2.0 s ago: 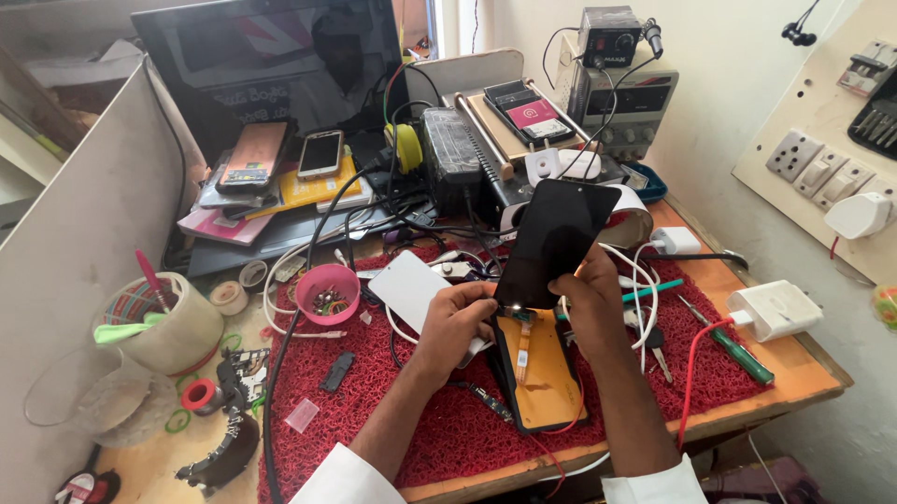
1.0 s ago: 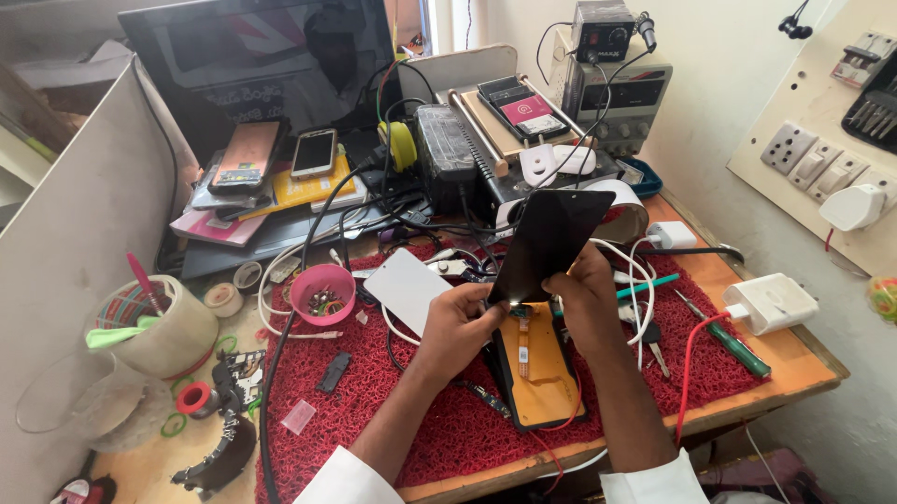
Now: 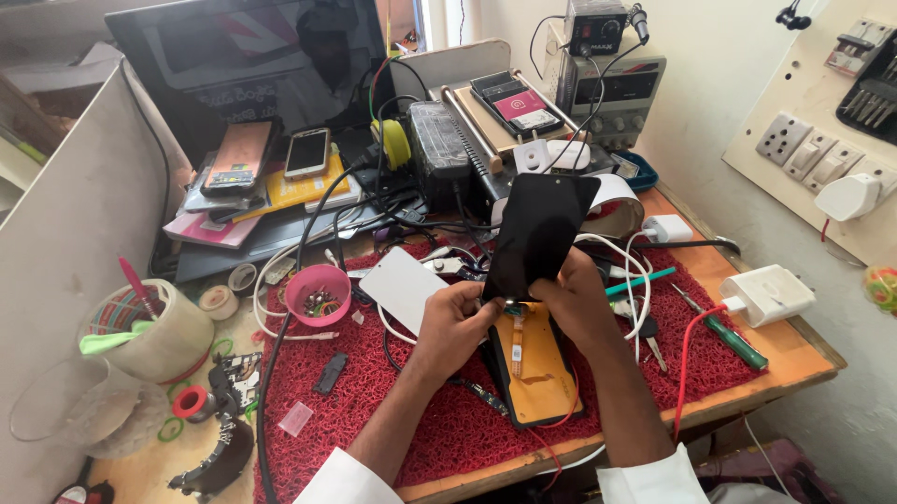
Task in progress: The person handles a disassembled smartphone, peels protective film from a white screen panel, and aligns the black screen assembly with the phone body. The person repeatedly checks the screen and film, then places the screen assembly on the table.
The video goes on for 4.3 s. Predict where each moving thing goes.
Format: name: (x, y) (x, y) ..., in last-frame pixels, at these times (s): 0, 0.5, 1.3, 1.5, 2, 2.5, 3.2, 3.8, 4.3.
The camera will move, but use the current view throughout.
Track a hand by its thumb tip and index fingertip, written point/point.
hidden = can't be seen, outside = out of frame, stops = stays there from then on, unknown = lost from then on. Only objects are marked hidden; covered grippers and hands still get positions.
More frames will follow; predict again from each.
black phone screen assembly: (540, 238) (535, 226) (532, 231) (532, 232) (531, 233) (536, 233) (534, 269) (461, 302) (432, 396)
orange smartphone with black edges: (534, 364) (534, 364) (534, 364) (534, 364) (534, 364) (534, 364) (534, 364) (510, 406) (512, 487)
glossy silvery-white film sheet: hidden hidden hidden hidden (591, 201) (608, 210) (587, 268) (553, 310) (553, 310)
left hand: (498, 301)/(505, 300) (500, 302)/(508, 290) (499, 304)/(506, 293) (499, 305)/(506, 293) (500, 303)/(508, 289) (500, 304)/(507, 300) (500, 310)/(500, 326) (448, 399)/(464, 391) outside
right hand: (533, 287)/(528, 264) (531, 292)/(524, 242) (530, 290)/(522, 250) (527, 283)/(522, 250) (545, 259)/(556, 253) (612, 222)/(608, 239) (604, 236)/(609, 234) (541, 419)/(549, 388) outside/(540, 433)

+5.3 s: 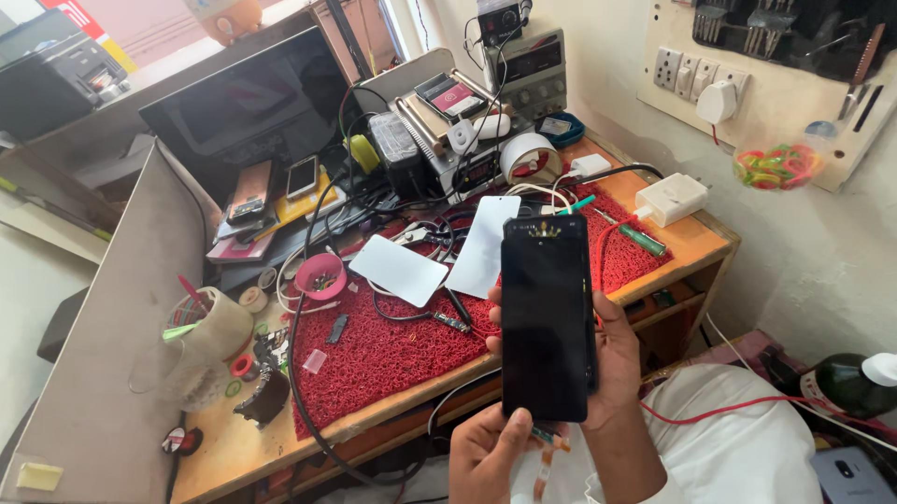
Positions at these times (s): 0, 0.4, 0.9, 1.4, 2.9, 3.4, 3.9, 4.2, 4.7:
black phone screen assembly: (544, 328) (549, 324) (559, 324) (553, 329) (499, 341) (440, 344) (469, 343) (482, 352) (455, 342)
orange smartphone with black edges: (558, 301) (554, 307) (564, 308) (562, 308) (545, 319) (511, 307) (522, 306) (519, 319) (514, 344)
left hand: (524, 411)/(548, 409) (520, 403)/(546, 416) (524, 402)/(550, 415) (523, 406)/(545, 416) (505, 416)/(484, 401) (462, 422)/(439, 408) (484, 429)/(457, 419) (487, 437)/(460, 424) (461, 424)/(438, 408)
right hand: (602, 287)/(513, 271) (598, 294)/(511, 275) (602, 294)/(518, 273) (603, 297)/(516, 273) (569, 304)/(522, 294) (487, 340)/(507, 285) (482, 341)/(485, 306) (482, 339)/(483, 310) (454, 378)/(480, 330)

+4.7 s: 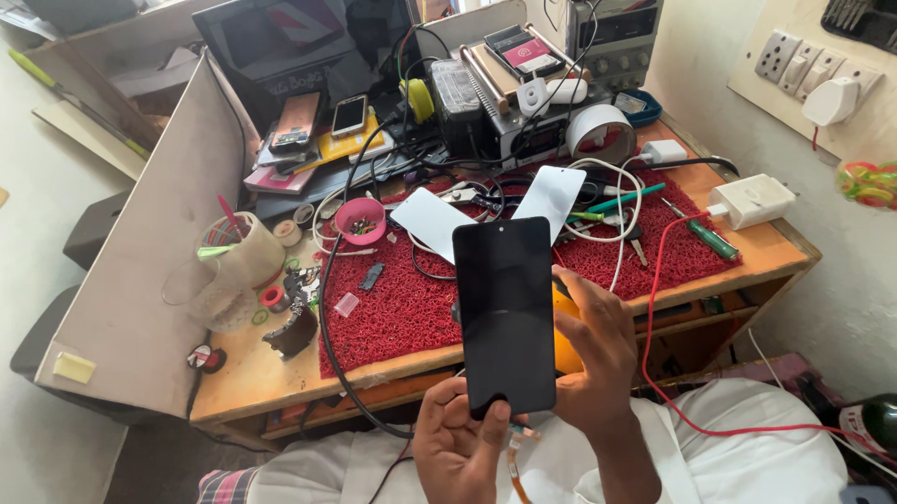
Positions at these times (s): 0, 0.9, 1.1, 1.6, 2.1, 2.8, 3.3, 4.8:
black phone screen assembly: (506, 316) (441, 369) (420, 380) (420, 275) (443, 274) (447, 289) (451, 295) (381, 311)
orange smartphone with black edges: (563, 329) (486, 374) (460, 383) (443, 327) (449, 324) (458, 330) (462, 329) (453, 310)
left hand: (504, 401)/(479, 381) (365, 396)/(399, 340) (387, 379)/(380, 336) (438, 303)/(370, 263) (467, 318)/(396, 264) (467, 331)/(401, 274) (470, 337)/(403, 280) (416, 346)/(370, 292)
right hand: (509, 353)/(546, 308) (491, 411)/(466, 356) (470, 417)/(440, 369) (446, 331)/(441, 289) (456, 326)/(461, 278) (462, 332)/(458, 283) (466, 336)/(458, 281) (457, 339)/(462, 286)

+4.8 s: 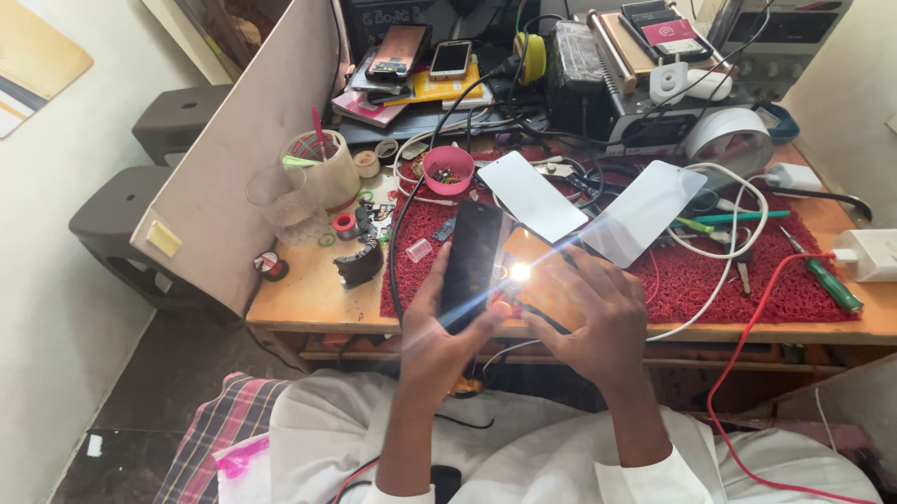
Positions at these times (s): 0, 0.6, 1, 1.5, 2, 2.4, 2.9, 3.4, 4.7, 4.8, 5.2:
black phone screen assembly: (469, 266) (542, 280) (536, 276) (500, 263) (514, 271) (523, 274) (503, 272) (505, 267) (502, 265) (500, 270) (500, 284)
orange smartphone with black edges: (549, 284) (564, 306) (562, 305) (545, 274) (562, 274) (576, 275) stops
left hand: (504, 311)/(458, 244) (544, 332)/(494, 251) (542, 328)/(486, 247) (524, 306)/(455, 235) (526, 319)/(463, 239) (533, 329)/(471, 244) (533, 327)/(462, 238) (540, 325)/(457, 236) (475, 280)/(467, 241) (476, 279)/(467, 241) (475, 289)/(468, 260)
right hand: (529, 315)/(553, 263) (538, 317)/(556, 275) (545, 321)/(561, 289) (527, 297)/(538, 258) (570, 260)/(555, 285) (572, 267)/(577, 285) (593, 260)/(573, 279) (559, 315)/(560, 293) (523, 306)/(509, 301) (518, 303)/(508, 307) (521, 313)/(504, 312)

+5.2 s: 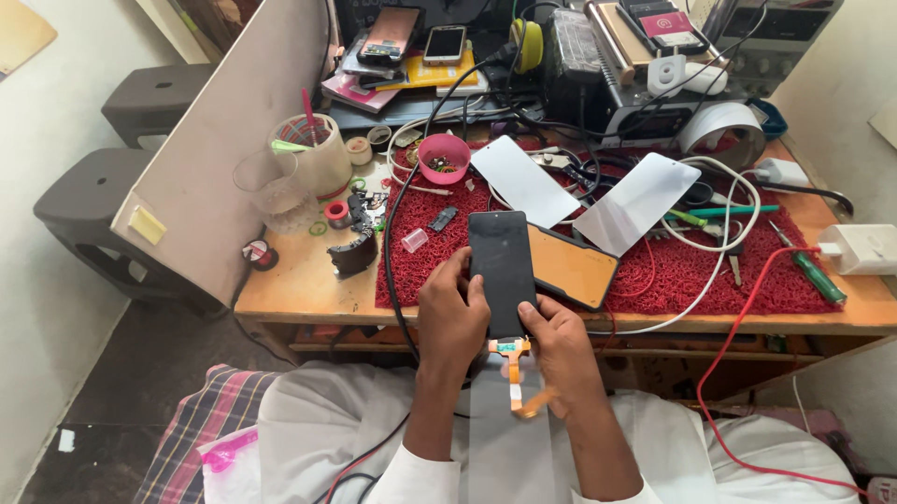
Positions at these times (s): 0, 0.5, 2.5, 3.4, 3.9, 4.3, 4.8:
black phone screen assembly: (502, 274) (502, 269) (521, 294) (502, 266) (507, 225) (520, 251) (504, 252)
left hand: (476, 280)/(469, 250) (478, 275)/(472, 237) (481, 263)/(470, 242) (480, 253)/(470, 229) (464, 230)/(442, 184) (477, 247)/(460, 201) (477, 253)/(464, 221)
right hand: (523, 304)/(505, 303) (522, 301)/(503, 301) (544, 374)/(543, 366) unknown

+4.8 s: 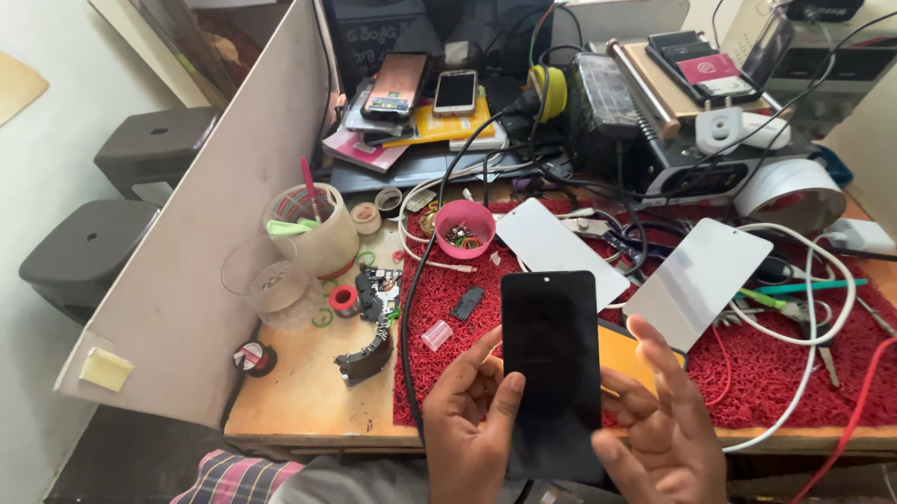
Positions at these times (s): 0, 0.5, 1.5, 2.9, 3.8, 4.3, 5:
black phone screen assembly: (552, 375) (545, 379) (543, 384) (574, 367) (600, 418) (600, 449) outside
left hand: (519, 377)/(500, 333) (530, 364)/(516, 328) (527, 371)/(509, 329) (607, 428)/(567, 351) (613, 494)/(572, 397) (610, 497)/(553, 396) outside/(596, 441)
right hand: (605, 433)/(631, 350) (568, 413)/(579, 371) (571, 425)/(589, 375) (576, 469)/(592, 403) outside/(623, 430) outside/(636, 453) outside/(764, 451)

